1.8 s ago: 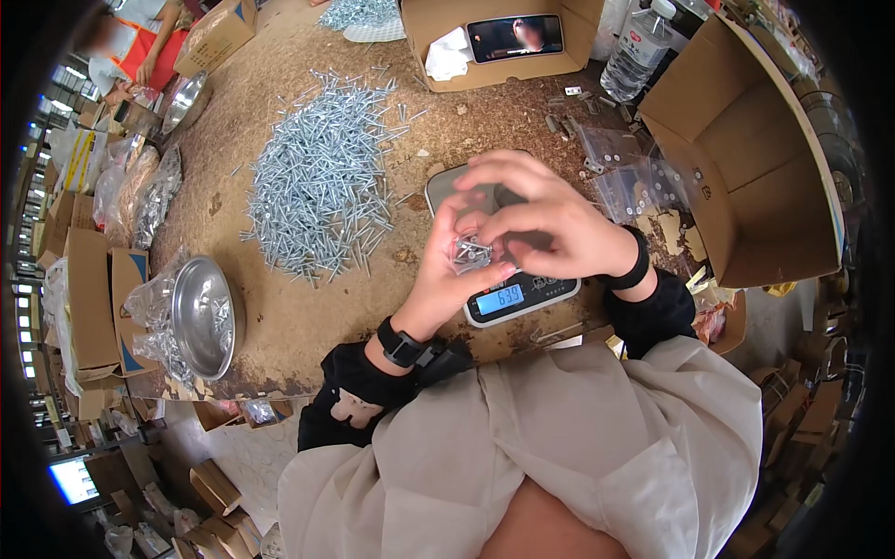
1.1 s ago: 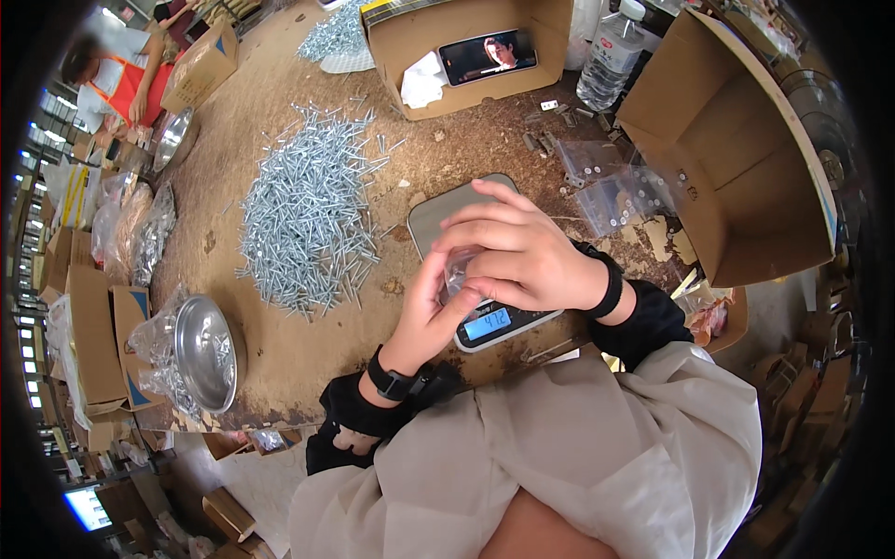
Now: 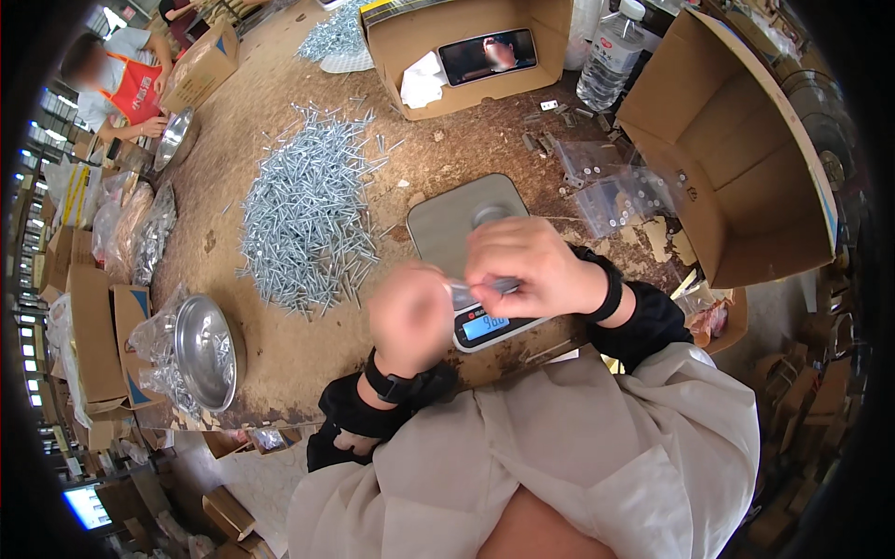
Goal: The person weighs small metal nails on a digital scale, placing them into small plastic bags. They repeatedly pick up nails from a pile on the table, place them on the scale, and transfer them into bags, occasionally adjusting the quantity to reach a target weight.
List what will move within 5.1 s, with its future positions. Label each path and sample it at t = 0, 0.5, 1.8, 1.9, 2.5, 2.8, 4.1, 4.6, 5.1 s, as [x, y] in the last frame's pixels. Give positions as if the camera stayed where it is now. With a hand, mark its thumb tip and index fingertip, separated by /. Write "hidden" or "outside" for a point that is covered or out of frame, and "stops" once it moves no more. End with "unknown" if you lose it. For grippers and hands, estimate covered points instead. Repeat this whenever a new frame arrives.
small clear zip bag: [467, 293] [212, 317] [212, 360] [212, 360] [212, 360] [212, 360] hidden hidden hidden
small translucent plastic cup: [491, 217] [491, 217] [365, 244] [365, 238] [393, 235] [463, 248] [473, 258] stops
small clear zip bag: hidden hidden hidden hidden hidden hidden [571, 155] [572, 139] [570, 136]
bunch of small silver nails: hidden hidden [346, 247] [349, 243] [377, 238] [447, 248] [471, 254] stops
left hand: [445, 280]/[440, 284] [177, 333]/[184, 329] [360, 256]/[347, 240] [360, 252]/[350, 234] [382, 239]/[377, 225] [445, 241]/[440, 229] [465, 244]/[466, 220] [456, 237]/[440, 193] [463, 236]/[457, 207]
right hand: [475, 292]/[484, 282] [505, 207]/[514, 207] [378, 269]/[348, 230] [376, 264]/[339, 221] [399, 270]/[357, 206] [463, 277]/[430, 206] [568, 153]/[588, 156] [573, 131]/[589, 139] [570, 127]/[586, 135]

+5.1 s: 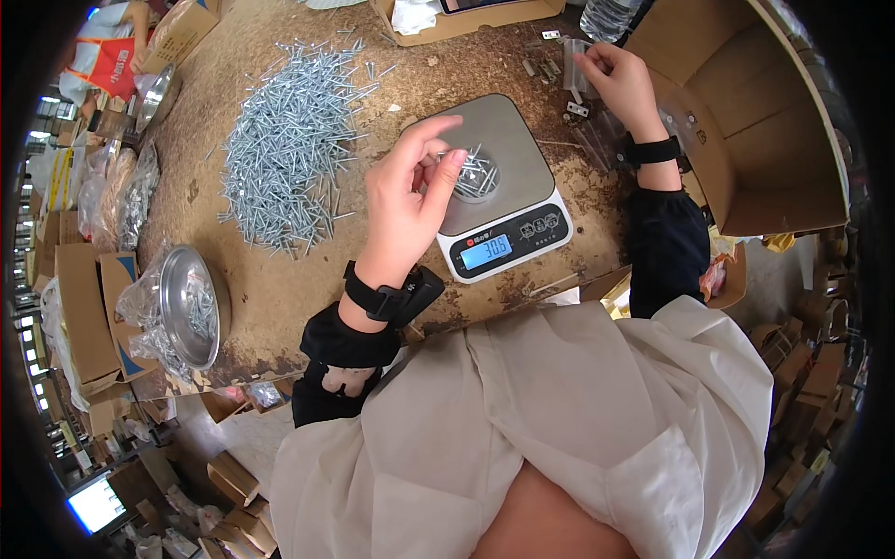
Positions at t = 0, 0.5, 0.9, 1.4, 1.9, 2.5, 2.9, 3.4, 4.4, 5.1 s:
small clear zip bag: [575, 66] [570, 69] [569, 70] [570, 65] [567, 65] [564, 68] [560, 72] [554, 76] [551, 73] [437, 170]
left hand: [462, 153]/[456, 122] [458, 146]/[460, 119] [455, 140]/[457, 117] [291, 137]/[291, 122] [283, 143]/[279, 131] [353, 177]/[341, 150] [353, 170]/[349, 164] [348, 184]/[346, 179] [341, 134]/[334, 119] [439, 183]/[431, 179]
right hand: [576, 57]/[592, 67] [570, 63]/[586, 73] [568, 62]/[585, 73] [572, 56]/[588, 66] [570, 56]/[584, 66] [566, 60]/[583, 70] [561, 65]/[577, 72] [556, 69]/[573, 74] [555, 65]/[571, 71] [454, 185]/[464, 170]

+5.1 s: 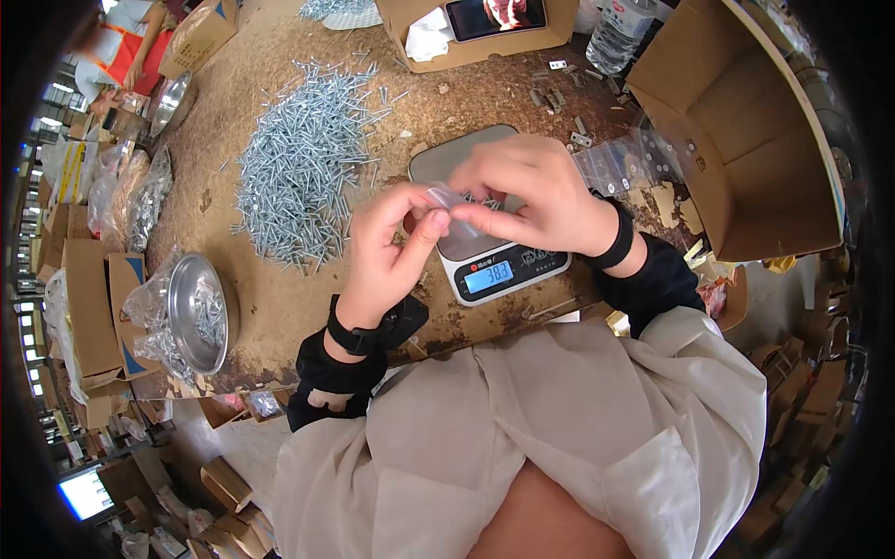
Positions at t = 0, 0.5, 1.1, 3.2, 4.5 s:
small clear zip bag: [445, 200] [443, 268] [431, 272] [374, 213] [362, 220]
small metal plate: hidden hidden hidden [519, 102] [488, 213]
left hand: [446, 212]/[439, 207] [435, 233]/[452, 221] [440, 279]/[455, 206] [409, 213]/[393, 192] [398, 219]/[381, 200]
right hand: [461, 215]/[470, 201] [453, 252]/[450, 238] [464, 291]/[475, 271] [527, 93]/[509, 90] [468, 187]/[447, 193]

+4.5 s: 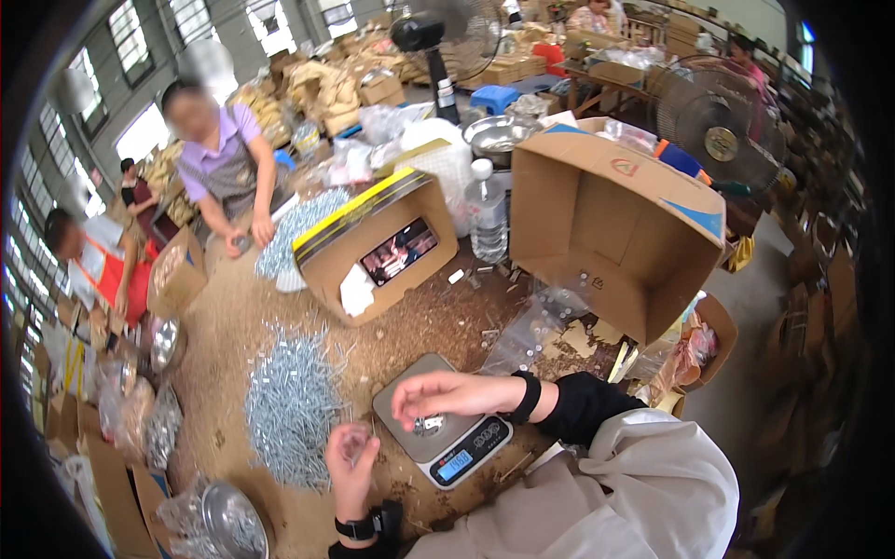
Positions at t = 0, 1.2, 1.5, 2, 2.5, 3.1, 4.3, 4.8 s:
small clear zip bag: [352, 447] [315, 439] [314, 445] stops
left hand: [378, 441]/[362, 430] [338, 435]/[313, 414] [335, 439]/[310, 420] [341, 433]/[319, 423] stops
right hand: [409, 414]/[398, 421] [408, 377]/[404, 380] [408, 373]/[402, 377] [422, 370]/[418, 375] [419, 375]/[414, 378] [423, 383]/[412, 381] [422, 390]/[415, 385] [424, 379]/[417, 377]

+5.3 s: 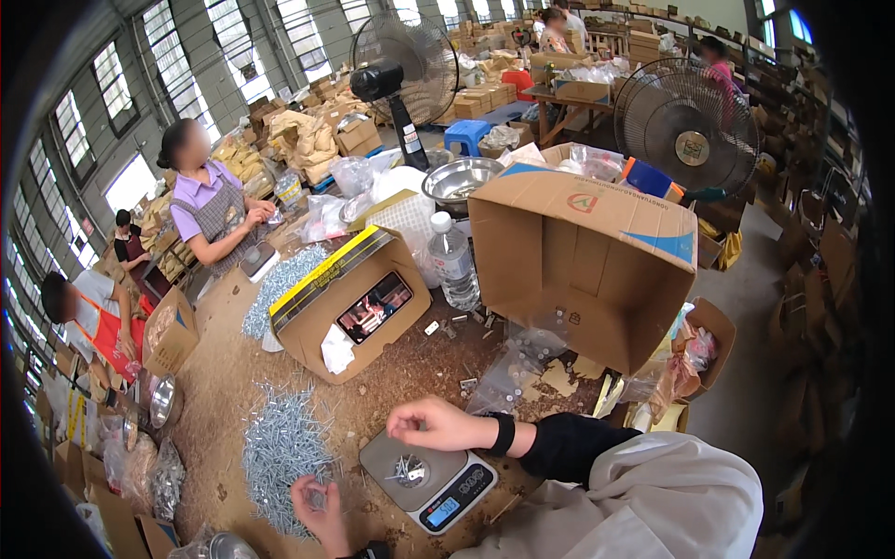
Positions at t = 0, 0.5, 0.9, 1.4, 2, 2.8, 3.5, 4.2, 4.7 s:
small translucent plastic cup: [411, 471] [411, 471] [411, 471] [411, 471] [405, 470] [394, 492] [384, 474] [386, 466] [353, 500]
small clear zip bag: [316, 498] [318, 502] [319, 494] [332, 492] [361, 493] [405, 487] [405, 494] [438, 504] [448, 506]
bunch of small silver nails: [407, 470] [407, 470] [407, 470] [407, 470] [403, 464] [402, 479] [402, 492] [437, 504] [447, 508]
left hand: [334, 487]/[313, 478] [334, 487]/[312, 480] [336, 480]/[315, 473] [348, 480]/[331, 473] [376, 485]/[359, 471] [444, 482]/[420, 448] [437, 488]/[411, 477] [467, 503]/[451, 501] [474, 506]/[459, 505]
right hand: [400, 440]/[393, 436] [403, 404]/[402, 404] [401, 406]/[403, 406] [411, 462]/[369, 411] [433, 472]/[370, 439] [409, 494]/[371, 436] [411, 462]/[380, 440] [432, 455]/[395, 425] [377, 409]/[389, 394]

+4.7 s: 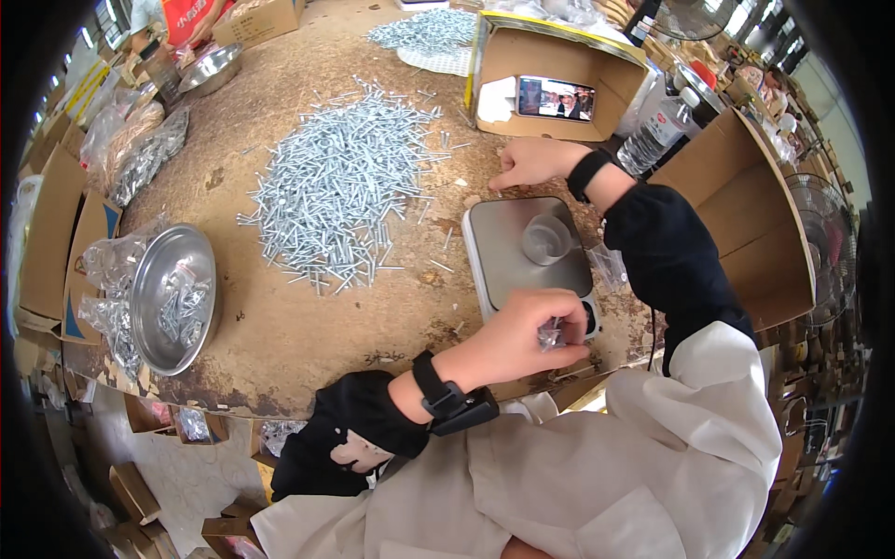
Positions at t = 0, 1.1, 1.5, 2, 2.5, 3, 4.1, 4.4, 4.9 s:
small clear zip bag: [552, 333] [566, 350] [559, 348] [531, 317] [530, 318] [542, 297] [536, 326] [533, 320] [504, 284]
bunch of small silver nails: [552, 334] [564, 352] [557, 350] [532, 318] [528, 321] hidden hidden [532, 330] [505, 294]
left hand: [582, 350]/[571, 339] [588, 371]/[584, 354] [582, 368]/[579, 351] [575, 327]/[571, 294] [565, 332]/[562, 280] [554, 295]/[541, 232] [542, 316]/[533, 311] [515, 293]/[505, 298] [475, 255]/[475, 256]
right hand: [499, 183]/[518, 180] [456, 255]/[449, 235] [450, 266]/[448, 241] [520, 278]/[529, 259] [549, 320]/[543, 301] [559, 308]/[561, 289] [546, 324]/[554, 316] [556, 321]/[567, 315] [574, 289]/[585, 288]

